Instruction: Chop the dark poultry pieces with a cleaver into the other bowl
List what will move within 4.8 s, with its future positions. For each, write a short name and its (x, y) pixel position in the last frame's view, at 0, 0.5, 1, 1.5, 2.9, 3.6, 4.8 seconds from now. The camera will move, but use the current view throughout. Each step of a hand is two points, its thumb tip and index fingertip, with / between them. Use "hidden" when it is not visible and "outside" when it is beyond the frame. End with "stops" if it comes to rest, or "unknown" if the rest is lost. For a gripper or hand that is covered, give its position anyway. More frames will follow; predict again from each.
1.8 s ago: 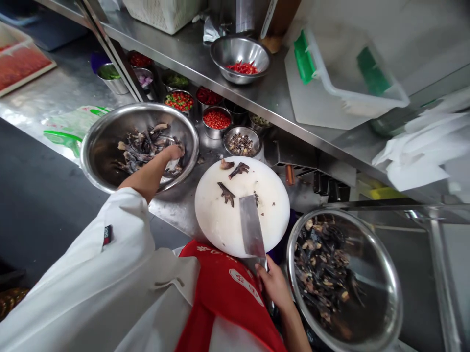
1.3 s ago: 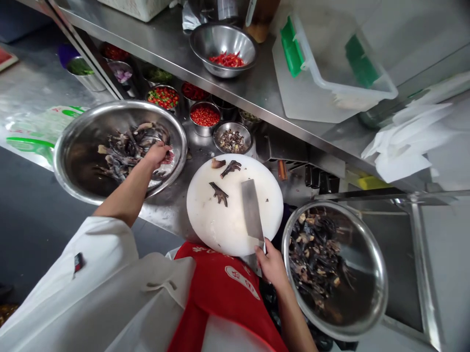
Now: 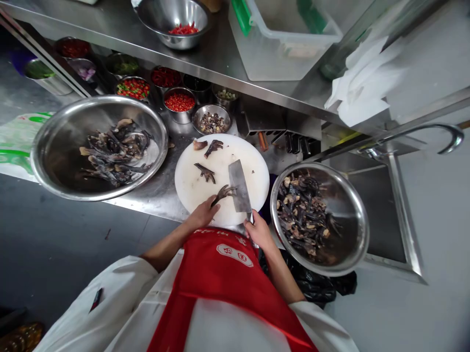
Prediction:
steel cleaver: (239, 189) (237, 183) (229, 184) (226, 179) (241, 186) (245, 200) (251, 198)
dark poultry foot: (222, 194) (219, 189) (221, 190) (221, 197) (220, 175) (224, 183) (223, 182)
left hand: (218, 205)/(219, 200) (222, 196)/(221, 202) (225, 198)/(223, 204) (224, 205)/(221, 212) (213, 180)/(214, 175) (224, 202)/(223, 195) (225, 202)/(222, 193)
right hand: (246, 222)/(243, 214) (245, 217)/(243, 209) (240, 214)/(239, 211) (239, 209)/(237, 204) (251, 215)/(246, 210) (252, 239)/(250, 234) (259, 238)/(256, 233)

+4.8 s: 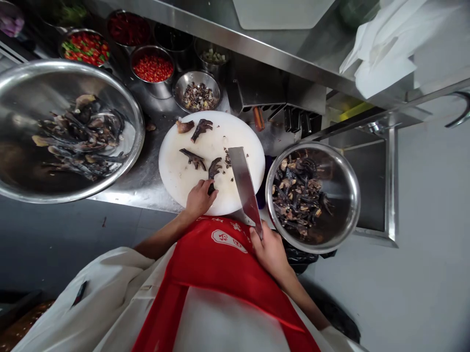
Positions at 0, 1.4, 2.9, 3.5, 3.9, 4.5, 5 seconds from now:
steel cleaver: (245, 188) (186, 171) (189, 167) (187, 167) (189, 168) (241, 203) (222, 187)
dark poultry foot: (202, 128) (202, 128) (202, 128) (202, 128) (202, 128) (204, 127) (200, 142)
dark poultry foot: (193, 158) (193, 158) (193, 158) (193, 158) (193, 158) (193, 158) (202, 151)
dark poultry foot: (214, 170) (186, 174) (205, 172) (204, 171) (204, 170) (209, 165) (209, 162)
left hand: (217, 192)/(214, 182) (189, 200)/(187, 192) (198, 197)/(198, 192) (199, 196)/(199, 192) (199, 197)/(199, 195) (203, 149)/(200, 131) (208, 157)/(202, 141)
right hand: (253, 230)/(250, 224) (206, 202)/(204, 194) (211, 195)/(209, 193) (211, 196)/(208, 192) (210, 195)/(208, 192) (255, 232)/(258, 235) (227, 215)/(230, 215)

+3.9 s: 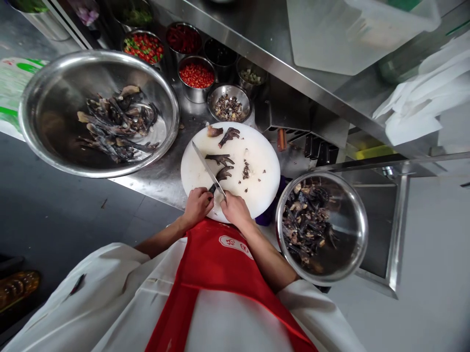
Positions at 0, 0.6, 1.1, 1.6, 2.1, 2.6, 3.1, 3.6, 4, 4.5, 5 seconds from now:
steel cleaver: (209, 170) (251, 214) (236, 195) (220, 189) (293, 209) (376, 262) (280, 193) (269, 190) (265, 192) (242, 159) (240, 171)
dark poultry foot: (229, 136) (230, 135) (224, 148) (222, 148) (316, 174) hidden hidden hidden hidden hidden hidden
dark poultry foot: (220, 159) (220, 159) (229, 158) (228, 157) (336, 188) hidden hidden hidden hidden hidden hidden
small brownish poultry chunk: (214, 130) (214, 131) (216, 137) (218, 143) hidden hidden hidden hidden hidden hidden hidden
dark poultry foot: (222, 175) (227, 172) (228, 169) (224, 163) (313, 184) hidden hidden hidden hidden hidden hidden
small pile of claw trimmings: (245, 170) (245, 170) (245, 170) (245, 170) (245, 170) (245, 170) (245, 170) (245, 170) (252, 178) (240, 144) (222, 94)
left hand: (212, 200)/(212, 198) (226, 155)/(226, 138) (230, 165)/(226, 148) (229, 159)/(221, 149) (325, 193)/(317, 175) (254, 116)/(251, 123) (233, 110)/(232, 106) (279, 138)/(277, 125) (257, 181)/(260, 169) (246, 140)/(243, 133) (232, 82)/(229, 83)
right hand: (224, 201)/(221, 198) (261, 247)/(263, 251) (236, 223)/(238, 224) (213, 207)/(216, 205) (271, 228)/(272, 230) (325, 256)/(325, 266) (264, 229)/(268, 214) (257, 220)/(261, 205) (254, 218)/(256, 217) (234, 184)/(236, 179) (240, 198)/(239, 196)

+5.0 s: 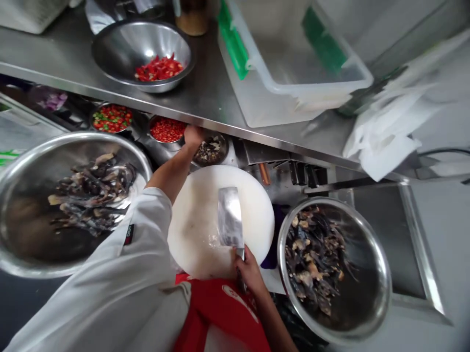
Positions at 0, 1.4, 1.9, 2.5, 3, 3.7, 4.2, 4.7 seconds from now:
steel cleaver: (231, 219) (230, 228) (231, 227) (231, 228) (238, 232) (219, 216) (227, 213) (217, 212)
dark poultry foot: hidden hidden hidden (108, 219) (207, 236) (216, 236) (205, 241) (212, 231)
left hand: (206, 130)/(204, 130) (123, 185)/(116, 180) (140, 211)/(139, 214) (127, 202)/(126, 203) (207, 228)/(211, 236) (215, 246)/(215, 253) (200, 252)/(199, 241) (203, 219)/(199, 219)
right hand: (235, 255)/(234, 250) (232, 263)/(235, 256) (233, 264)/(235, 255) (233, 264)/(235, 255) (242, 280)/(241, 260) (230, 254)/(228, 237) (235, 252)/(233, 239) (230, 251)/(227, 235)

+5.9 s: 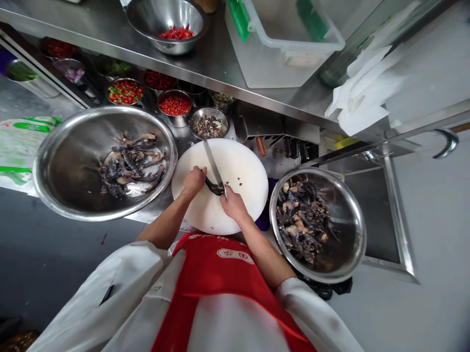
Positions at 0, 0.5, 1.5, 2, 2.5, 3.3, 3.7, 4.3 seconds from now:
steel cleaver: (214, 166) (224, 167) (230, 167) (206, 170) (220, 172) (208, 173) (226, 172) (296, 193)
dark poultry foot: (214, 187) (200, 200) (215, 175) (220, 179) (226, 185) (236, 182) (236, 182) (266, 187)
short dark poultry shank: hidden hidden hidden hidden hidden (213, 190) (216, 188) (223, 159)
left hand: (206, 168)/(200, 172) (191, 179)/(189, 186) (208, 192)/(209, 187) (210, 195)/(211, 193) (214, 195)/(215, 192) (213, 195)/(214, 196) (216, 194)/(217, 190) (262, 204)/(267, 197)
right hand: (224, 196)/(222, 187) (238, 201)/(235, 198) (236, 200)/(235, 190) (220, 197)/(218, 188) (229, 204)/(227, 198) (225, 200)/(222, 192) (234, 209)/(232, 197) (265, 226)/(268, 224)

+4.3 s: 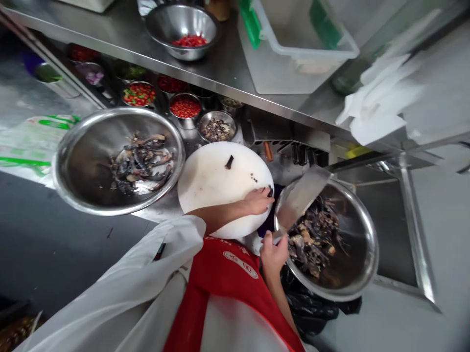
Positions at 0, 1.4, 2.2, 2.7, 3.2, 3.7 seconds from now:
steel cleaver: (301, 200) (240, 191) (214, 171) (209, 177) (206, 174) (209, 163)
dark poultry foot: (269, 193) (227, 175) stops
slender dark poultry foot: hidden (216, 192) (216, 202) (218, 198) stops
left hand: (266, 209)/(270, 203) (209, 200)/(211, 199) (211, 211)/(212, 210) stops
right hand: (268, 232)/(270, 230) (239, 230)/(240, 219) (223, 220)/(223, 205) (224, 218)/(221, 206) (221, 217)/(218, 201) (225, 215)/(222, 199)

